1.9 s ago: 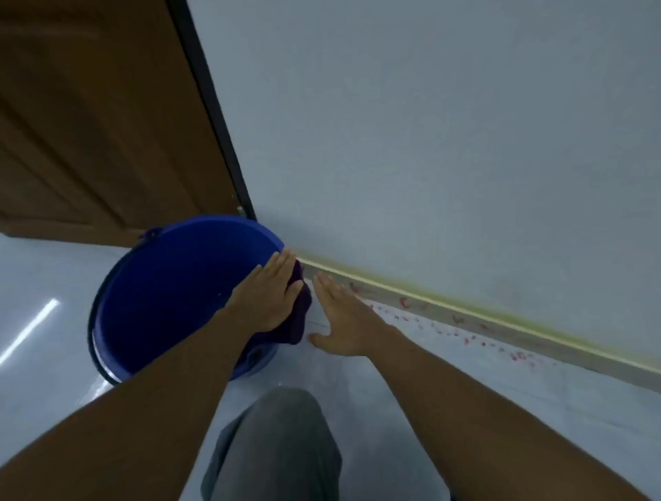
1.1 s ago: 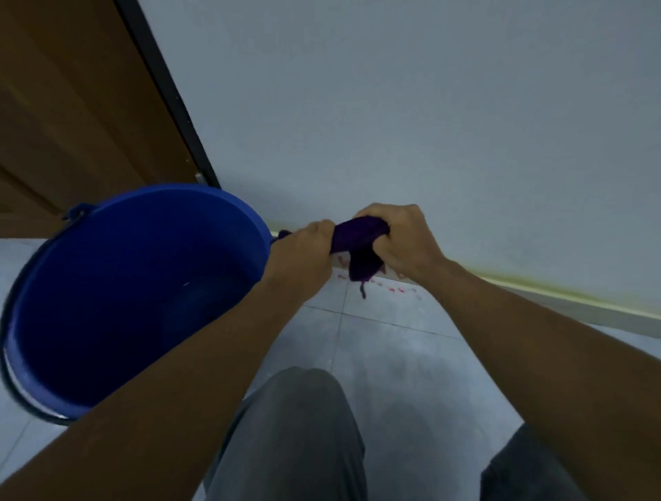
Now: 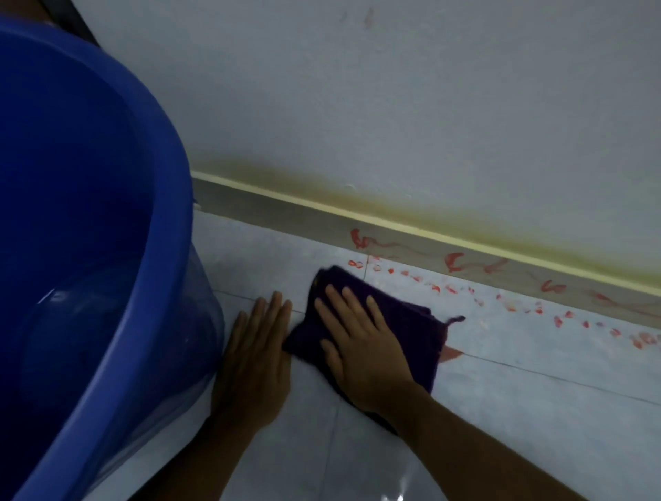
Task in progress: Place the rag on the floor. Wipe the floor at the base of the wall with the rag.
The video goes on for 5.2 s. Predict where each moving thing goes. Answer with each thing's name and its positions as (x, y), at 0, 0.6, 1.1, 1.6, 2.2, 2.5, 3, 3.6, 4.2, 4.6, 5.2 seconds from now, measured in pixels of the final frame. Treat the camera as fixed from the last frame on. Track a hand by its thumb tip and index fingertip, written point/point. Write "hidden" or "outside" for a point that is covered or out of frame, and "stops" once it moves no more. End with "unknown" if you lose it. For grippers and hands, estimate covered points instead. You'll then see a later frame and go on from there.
purple rag: (372, 341) (505, 362) (420, 323) (446, 347) (529, 363) (527, 362) (574, 372) (530, 358) (543, 365) outside outside
left hand: (285, 342)/(283, 306) (314, 320)/(299, 284) (313, 319)/(298, 283) (315, 321)/(302, 283) (369, 323)/(369, 290) (427, 319)/(426, 280) (459, 350)/(449, 308) (456, 347)/(447, 306) (457, 348)/(445, 306) (524, 365)/(512, 319) (518, 362)/(509, 318)
right hand: (324, 345)/(320, 305) (469, 322)/(484, 298) (382, 306)/(381, 272) (401, 315)/(428, 285) (493, 330)/(501, 299) (489, 329)/(499, 298) (538, 339)/(538, 306) (503, 334)/(500, 298) (509, 338)/(514, 303) (643, 372)/(647, 343) outside

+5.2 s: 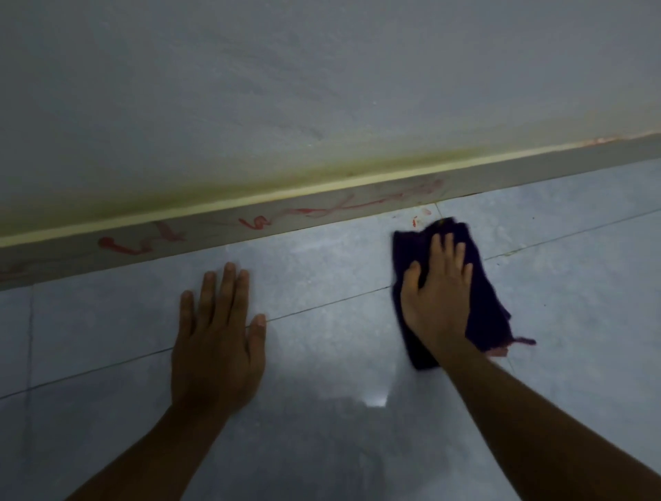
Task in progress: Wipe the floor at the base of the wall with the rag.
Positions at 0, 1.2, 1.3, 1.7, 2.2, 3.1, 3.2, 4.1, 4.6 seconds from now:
purple rag: (449, 291) (427, 286) (456, 273) (375, 309) (433, 275) (427, 332) (479, 304) (433, 221) (435, 213)
left hand: (255, 318)/(238, 274) (256, 317)/(238, 271) (257, 317)/(238, 271) (264, 312)/(248, 268) (292, 305)/(284, 261) (286, 312)/(279, 268) stops
right hand: (415, 262)/(440, 236) (383, 278)/(410, 239) (408, 252)/(442, 226) (340, 313)/(343, 269) (386, 261)/(411, 226) (396, 338)/(381, 291) (441, 280)/(466, 249) (463, 190)/(471, 196) (443, 202)/(483, 182)

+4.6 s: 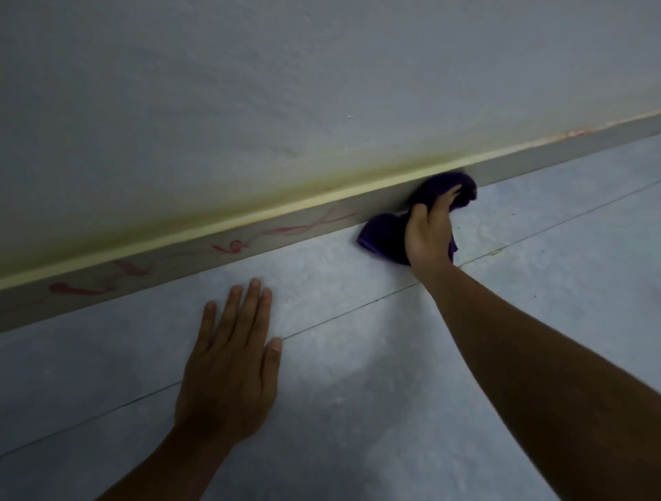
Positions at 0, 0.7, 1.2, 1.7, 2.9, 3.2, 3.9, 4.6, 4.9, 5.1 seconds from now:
purple rag: (419, 220) (306, 286) (337, 265) (355, 266) (279, 303) (306, 295) (160, 323) (143, 351) (256, 317) (246, 322)
left hand: (273, 341)/(262, 292) (195, 389)/(176, 331) (194, 385)/(175, 328) (189, 401)/(129, 338) (96, 443)/(39, 380) (100, 444)/(44, 378) (62, 470)/(21, 408) stops
right hand: (427, 208)/(464, 185) (289, 289)/(285, 239) (323, 250)/(360, 215) (335, 255)/(368, 230) (262, 303)/(288, 257) (280, 293)/(301, 253) (153, 345)/(103, 290) (101, 368)/(89, 329) (237, 322)/(227, 284) (227, 324)/(213, 285)

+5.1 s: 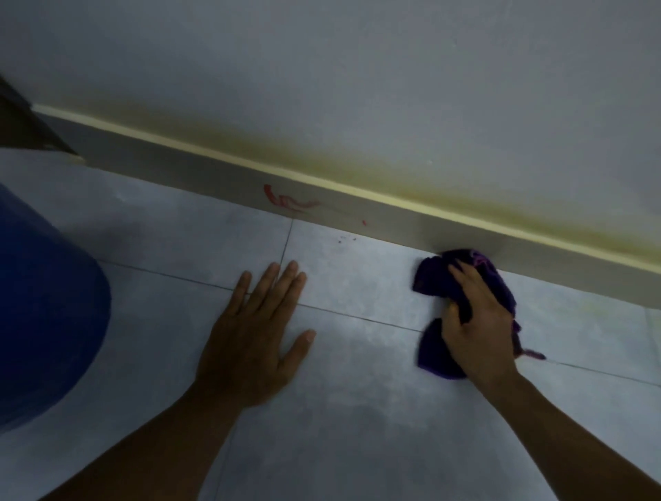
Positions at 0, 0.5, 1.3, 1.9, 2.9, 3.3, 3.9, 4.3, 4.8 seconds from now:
purple rag: (466, 312) (410, 291) (282, 233) (303, 242) (436, 305) (617, 361) (422, 283) (287, 219) (445, 305)
left hand: (309, 331)/(300, 276) (286, 321)/(255, 266) (263, 327)/(238, 269) (263, 326)/(239, 269) (340, 334)/(336, 280) (383, 339)/(379, 287) (290, 331)/(275, 278) (284, 323)/(269, 279) (278, 325)/(273, 290)
right hand: (451, 305)/(448, 268) (393, 289)/(384, 260) (276, 242)/(261, 210) (274, 253)/(263, 221) (396, 296)/(388, 258) (584, 323)/(592, 313) (400, 287)/(374, 252) (230, 239)/(222, 224) (398, 291)/(392, 251)

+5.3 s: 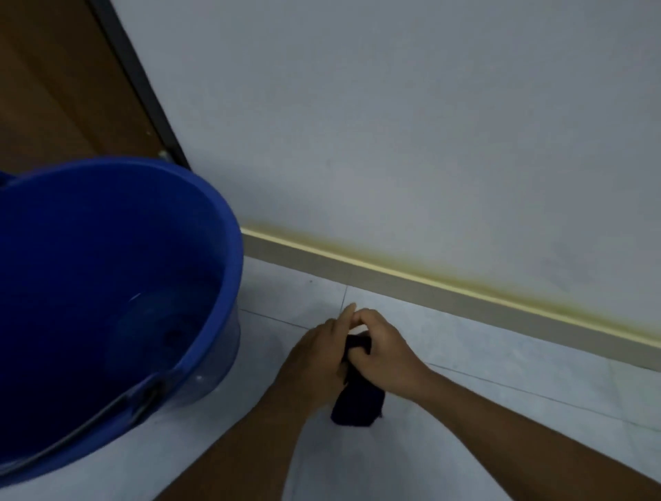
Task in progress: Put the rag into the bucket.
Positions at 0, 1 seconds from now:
purple rag: (358, 382) (207, 271)
left hand: (348, 354)/(352, 299) (187, 298)/(200, 253)
right hand: (355, 349)/(344, 328) (239, 307)/(222, 241)

